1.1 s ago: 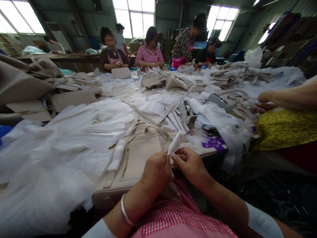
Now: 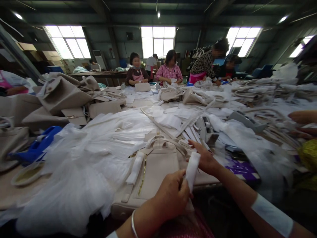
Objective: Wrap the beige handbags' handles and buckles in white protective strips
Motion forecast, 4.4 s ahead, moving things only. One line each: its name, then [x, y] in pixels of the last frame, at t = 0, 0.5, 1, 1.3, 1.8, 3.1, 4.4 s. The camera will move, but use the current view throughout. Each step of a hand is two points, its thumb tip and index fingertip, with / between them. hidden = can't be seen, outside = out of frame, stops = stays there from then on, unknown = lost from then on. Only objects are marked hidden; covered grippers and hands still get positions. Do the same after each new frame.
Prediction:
beige handbag with long straps: [156, 175] [156, 176] [153, 159] [147, 158] [152, 164] [155, 165] [149, 166]
white foam protective strip: [192, 170] [184, 180] hidden hidden hidden hidden hidden
left hand: [188, 179]/[196, 184] [165, 203]/[169, 186] [172, 166]/[169, 160] [166, 164]/[170, 155] [166, 190]/[173, 190] [169, 190]/[178, 186] [147, 201]/[157, 202]
right hand: [188, 158]/[188, 141] [166, 134]/[168, 132] [177, 118]/[175, 118] [195, 136]/[184, 126] [164, 236]/outside [166, 139]/[162, 140] [139, 166]/[135, 167]

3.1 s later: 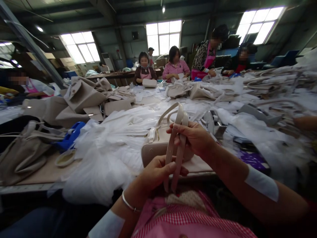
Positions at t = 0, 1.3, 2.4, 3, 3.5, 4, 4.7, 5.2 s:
beige handbag with long straps: [166, 145] [160, 148] [156, 138] stops
left hand: [177, 162]/[184, 163] [160, 173]/[168, 176] [134, 124]/[133, 123] [133, 122]/[134, 117] [140, 123]/[138, 121] unknown
right hand: [174, 124]/[171, 126] [152, 147]/[148, 150] [159, 132]/[160, 134] stops

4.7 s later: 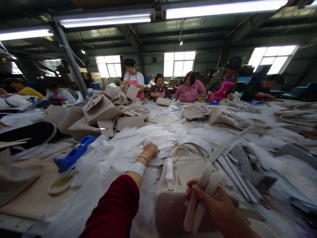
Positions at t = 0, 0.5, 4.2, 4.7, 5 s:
beige handbag with long straps: [184, 190] [185, 190] [202, 209] [200, 209] [199, 208]
thin white protective strip: hidden [164, 147] outside outside outside
left hand: [158, 151]/[156, 147] [158, 151]/[156, 149] outside [72, 184]/[62, 183] [77, 190]/[63, 187]
right hand: [193, 184]/[189, 185] [194, 185]/[190, 185] [209, 230]/[195, 223] unknown

